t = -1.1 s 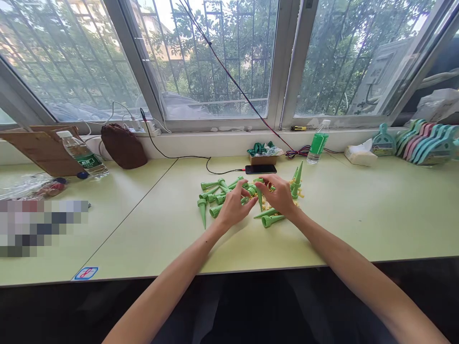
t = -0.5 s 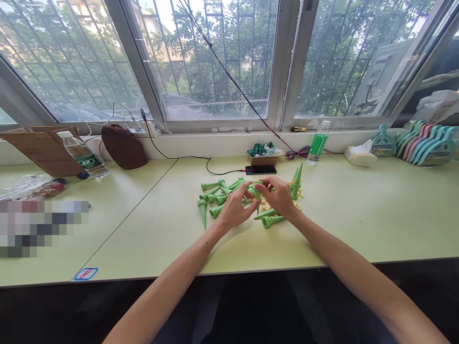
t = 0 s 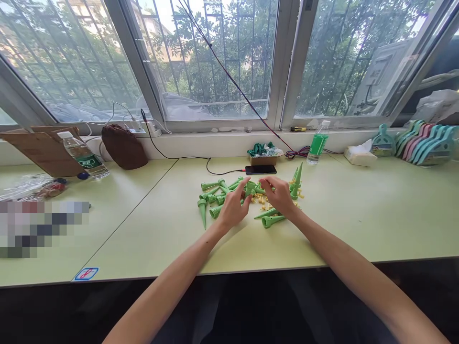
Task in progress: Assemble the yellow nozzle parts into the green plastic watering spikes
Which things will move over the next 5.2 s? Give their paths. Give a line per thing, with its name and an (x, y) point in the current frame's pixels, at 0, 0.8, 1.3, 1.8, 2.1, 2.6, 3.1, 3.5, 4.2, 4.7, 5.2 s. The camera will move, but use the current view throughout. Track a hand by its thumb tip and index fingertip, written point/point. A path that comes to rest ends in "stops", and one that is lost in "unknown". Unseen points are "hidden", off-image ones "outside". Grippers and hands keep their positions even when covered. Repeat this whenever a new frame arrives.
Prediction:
right hand: (262, 180)/(259, 185) (261, 192)/(259, 195) (261, 193)/(259, 197) (262, 194)/(260, 199) (261, 192)/(261, 196) (255, 190)/(254, 192) (253, 192)/(253, 196) stops

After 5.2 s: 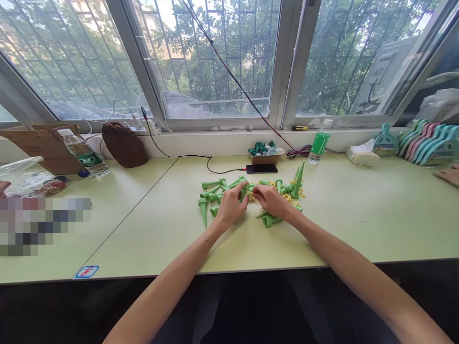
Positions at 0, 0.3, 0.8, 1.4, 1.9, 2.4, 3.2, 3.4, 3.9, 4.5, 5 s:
green plastic watering spike: (244, 191) (244, 192) (246, 193) (248, 206) (250, 213) (249, 211) stops
left hand: (248, 195)/(249, 183) (248, 195)/(249, 184) (250, 196)/(249, 186) (252, 199)/(250, 191) (251, 202)/(251, 205) (247, 193)/(247, 197) (245, 193)/(246, 197) (247, 194)/(248, 196) (250, 201)/(251, 202) (248, 197)/(251, 198) (248, 195)/(251, 198)
right hand: (255, 194)/(254, 197) (255, 194)/(255, 198) (252, 194)/(252, 197) (258, 190)/(263, 199) (260, 191)/(261, 197) (259, 198)/(259, 203) (258, 200)/(261, 205) (258, 201)/(262, 204) (259, 202)/(261, 204) (259, 200)/(261, 202) (260, 188)/(260, 192)

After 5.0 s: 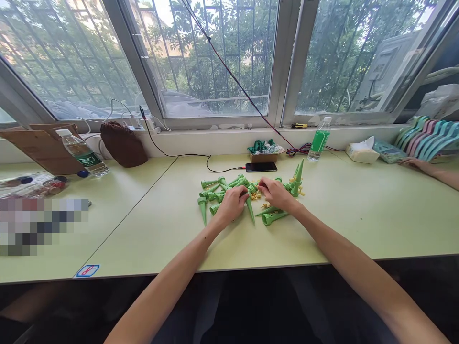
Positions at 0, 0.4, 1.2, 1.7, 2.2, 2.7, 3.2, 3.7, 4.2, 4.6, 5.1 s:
green plastic watering spike: (250, 207) (250, 209) (251, 209) (251, 209) (251, 209) (250, 207) (248, 197) stops
left hand: (247, 194)/(250, 196) (249, 199)/(251, 201) (252, 192)/(253, 196) (251, 191)/(251, 198) (252, 201)/(252, 199) (249, 195)/(251, 195) (244, 186)/(245, 185) stops
right hand: (259, 186)/(260, 191) (261, 179)/(261, 186) (257, 183)/(258, 191) (254, 187)/(255, 190) (257, 184)/(257, 186) (257, 184)/(258, 187) (255, 185)/(257, 188) (254, 187)/(254, 188) (253, 188)/(254, 190) (253, 189)/(254, 192) (252, 189)/(250, 183)

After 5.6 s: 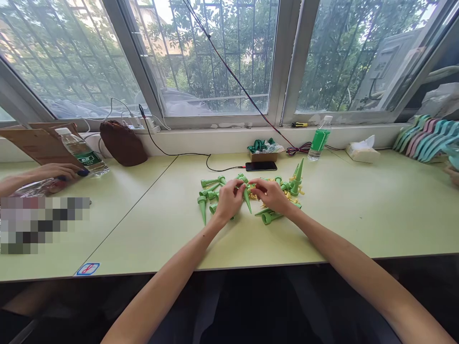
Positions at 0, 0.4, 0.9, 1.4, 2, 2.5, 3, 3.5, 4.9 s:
right hand: (252, 189)/(248, 186) (251, 188)/(254, 196) (251, 187)/(259, 199) (252, 186)/(253, 190) (253, 184)/(255, 190) (250, 191)/(250, 186) (250, 188)/(253, 191) (254, 183)/(264, 193) (252, 188)/(254, 193)

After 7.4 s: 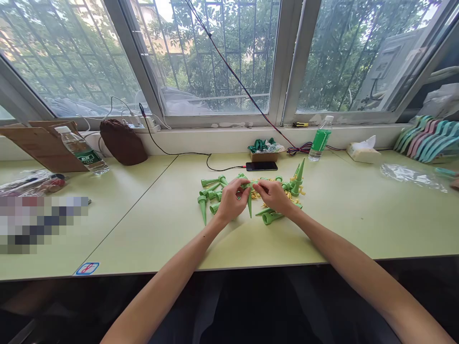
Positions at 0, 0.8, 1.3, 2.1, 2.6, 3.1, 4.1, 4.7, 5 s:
right hand: (253, 185)/(264, 195) (253, 189)/(254, 193) (252, 190)/(255, 195) (251, 188)/(253, 191) (251, 191)/(251, 190) (252, 191)/(257, 197) stops

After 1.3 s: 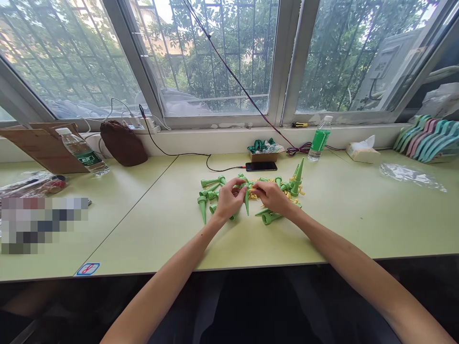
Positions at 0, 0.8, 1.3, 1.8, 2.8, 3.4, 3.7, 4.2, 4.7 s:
left hand: (249, 187)/(248, 184) (248, 187)/(249, 180) (247, 187)/(247, 182) (250, 188)/(250, 181) (252, 195)/(251, 178) stops

